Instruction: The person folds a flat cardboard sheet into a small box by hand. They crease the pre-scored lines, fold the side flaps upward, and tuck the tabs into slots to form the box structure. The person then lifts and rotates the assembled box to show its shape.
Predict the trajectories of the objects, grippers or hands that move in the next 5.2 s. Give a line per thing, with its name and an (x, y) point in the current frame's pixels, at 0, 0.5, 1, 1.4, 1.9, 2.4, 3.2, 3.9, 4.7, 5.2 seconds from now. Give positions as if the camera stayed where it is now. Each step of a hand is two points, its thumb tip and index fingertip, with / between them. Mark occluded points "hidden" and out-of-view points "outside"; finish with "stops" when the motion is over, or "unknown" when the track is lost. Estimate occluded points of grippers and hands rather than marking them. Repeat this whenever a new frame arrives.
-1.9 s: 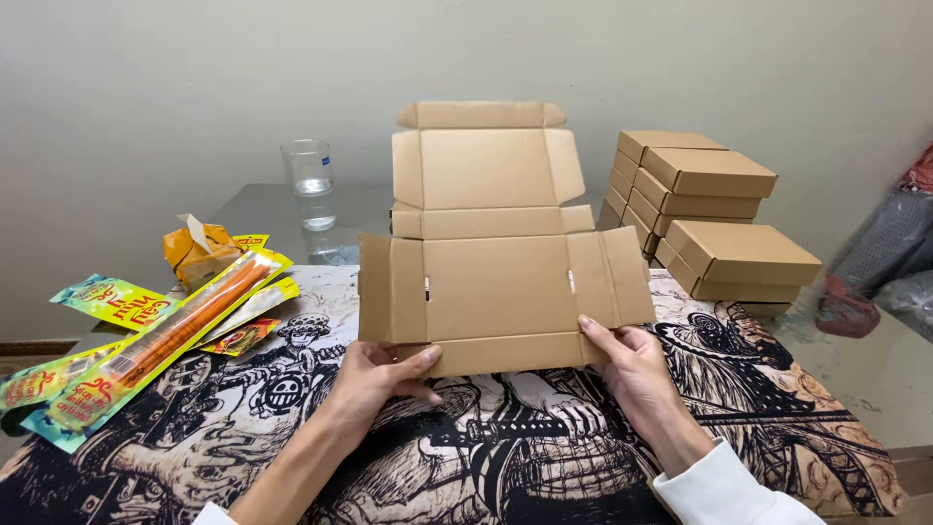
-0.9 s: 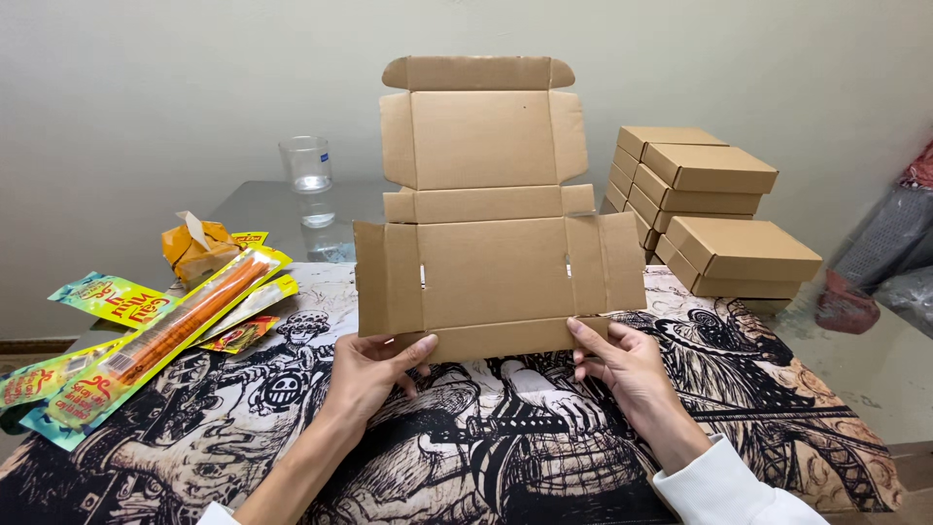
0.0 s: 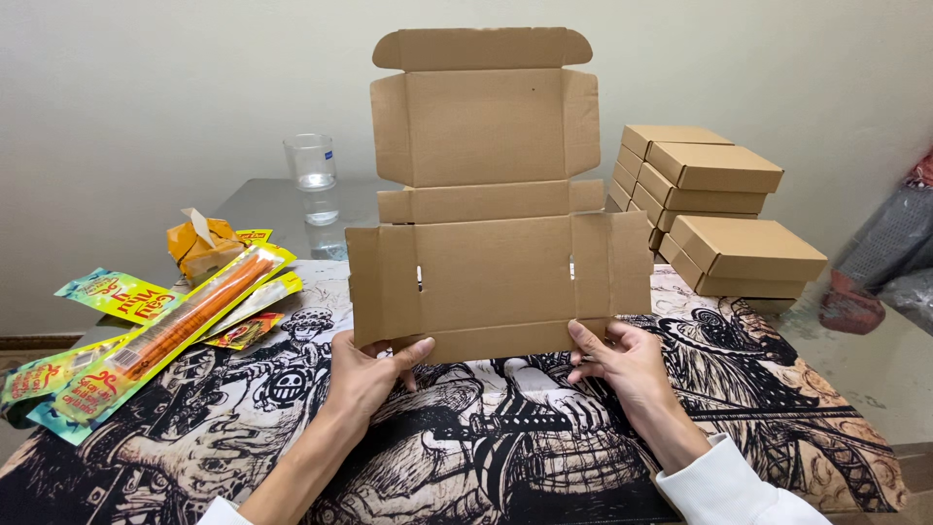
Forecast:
flat brown cardboard box blank: (491, 216) (495, 217) (500, 212) (484, 217) (492, 235) (497, 227) (518, 229) (486, 267) (467, 296) (466, 296)
left hand: (429, 343)/(418, 331) (450, 359)/(437, 333) (453, 353)/(441, 328) (435, 337)/(427, 320) (431, 331)/(428, 319) (433, 331)/(431, 302) (438, 335)/(448, 339) (363, 290)/(416, 299) (430, 333)/(425, 324) (445, 345)/(448, 340)
right hand: (570, 325)/(573, 334) (582, 321)/(581, 323) (582, 323)/(582, 324) (581, 316)/(578, 314) (582, 320)/(583, 323) (580, 320)/(581, 317) (609, 305)/(610, 316) (589, 321)/(595, 314) (580, 324)/(575, 319) (575, 330)/(574, 327)

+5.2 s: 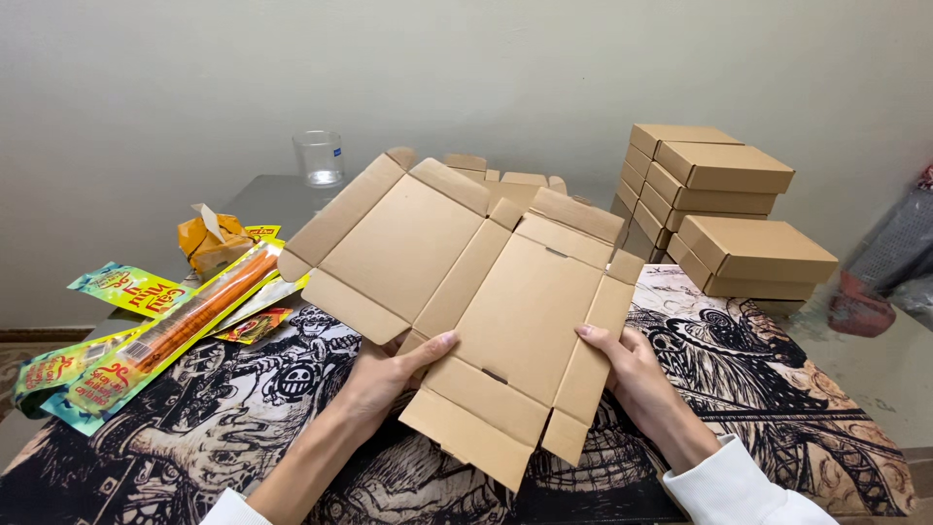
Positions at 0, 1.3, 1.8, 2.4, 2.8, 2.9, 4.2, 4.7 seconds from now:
flat brown cardboard box blank: (474, 295) (463, 274) (443, 262) (429, 266) (434, 265) (436, 266) (421, 262) (422, 267)
left hand: (454, 343)/(456, 338) (476, 350)/(477, 352) (465, 339)/(473, 343) (469, 345)/(477, 335) (473, 343)/(463, 322) (472, 343)/(459, 322) (493, 381)/(463, 343) (489, 382)/(475, 354)
right hand: (583, 329)/(581, 327) (573, 328)/(560, 319) (558, 342)/(548, 345) (564, 334)/(577, 358) (541, 348)/(538, 341) (541, 350)/(535, 346) (540, 358)/(535, 349) (524, 371)/(522, 346)

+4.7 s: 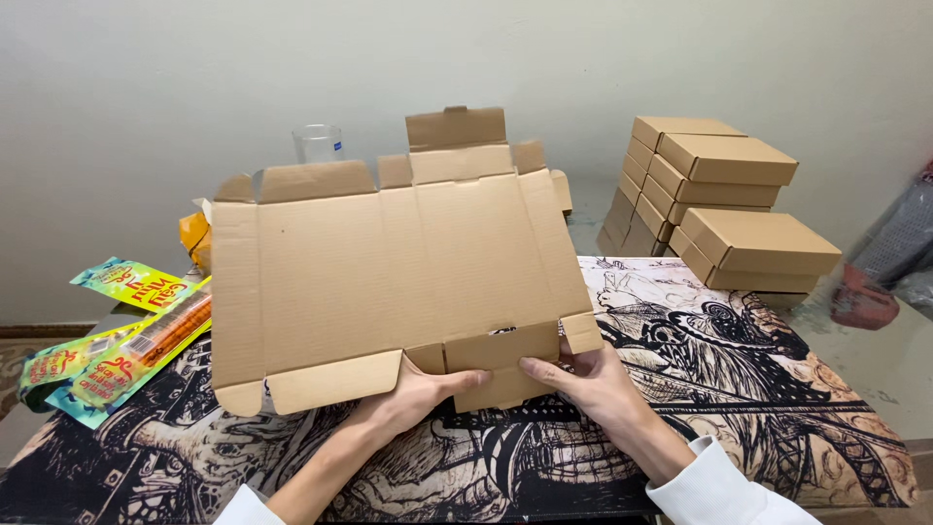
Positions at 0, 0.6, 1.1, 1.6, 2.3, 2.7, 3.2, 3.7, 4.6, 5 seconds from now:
flat brown cardboard box blank: (423, 260) (475, 251) (511, 228) (520, 212) (530, 227) (537, 235) (558, 247) (559, 243) (554, 245) (554, 256)
left hand: (489, 375)/(476, 347) (414, 299)/(434, 295) (441, 318)/(425, 294) (430, 312)/(425, 302) (466, 353)/(444, 315) (479, 372)/(458, 326) (492, 381)/(481, 345) (494, 366)/(476, 337) (499, 376)/(507, 389) (476, 346)/(481, 346)
right hand: (525, 363)/(523, 339) (572, 333)/(573, 309) (624, 298)/(623, 299) (595, 312)/(597, 304) (597, 313)/(606, 319) (584, 315)/(581, 315) (590, 308)/(582, 349) (572, 319)/(564, 337) (574, 322)/(574, 317) (548, 349)/(547, 340)

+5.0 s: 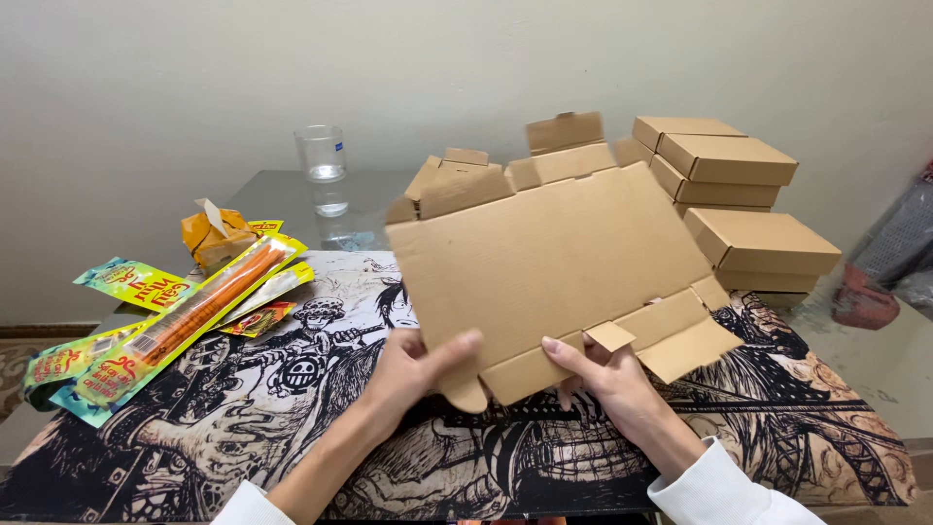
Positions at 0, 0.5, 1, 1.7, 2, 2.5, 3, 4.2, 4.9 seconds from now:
flat brown cardboard box blank: (554, 255) (532, 233) (516, 199) (510, 194) (499, 183) (530, 176) (521, 181) (504, 193) (479, 188)
left hand: (476, 344)/(482, 344) (486, 360)/(482, 349) (476, 342)/(470, 334) (472, 335)/(461, 328) (463, 327)/(454, 322) (453, 320)/(448, 305) (453, 332)/(443, 306) (458, 330)/(449, 314) (450, 314)/(442, 319)
right hand: (548, 348)/(547, 339) (584, 314)/(575, 307) (542, 346)/(539, 338) (574, 311)/(574, 317) (571, 309)/(567, 304) (589, 315)/(595, 303) (586, 308)/(589, 298) (593, 303)/(589, 308) (592, 307)/(584, 314)

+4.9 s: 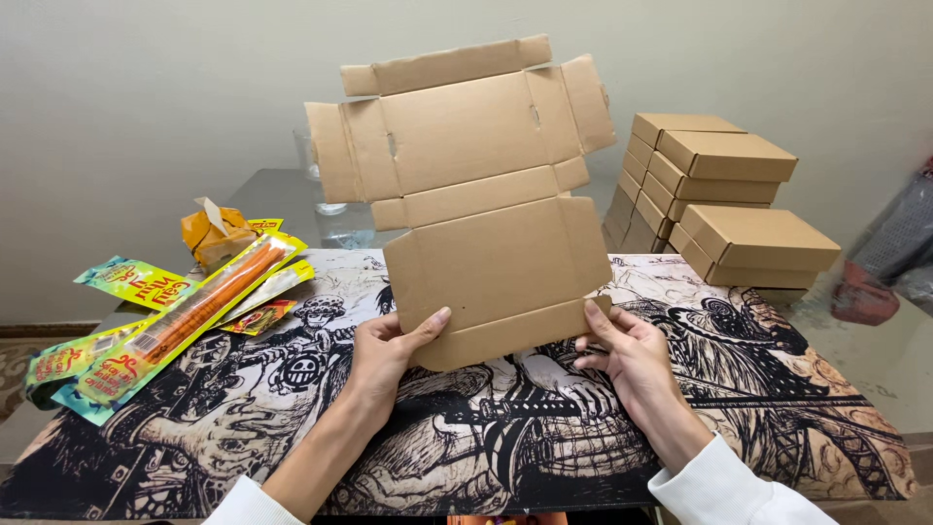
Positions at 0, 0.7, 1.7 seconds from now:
flat brown cardboard box blank: (478, 185) (480, 229) (491, 219)
left hand: (449, 312)/(442, 316) (455, 320)/(457, 330) (464, 330)/(470, 334)
right hand: (591, 304)/(583, 311) (597, 303)/(591, 307) (567, 322)/(562, 324)

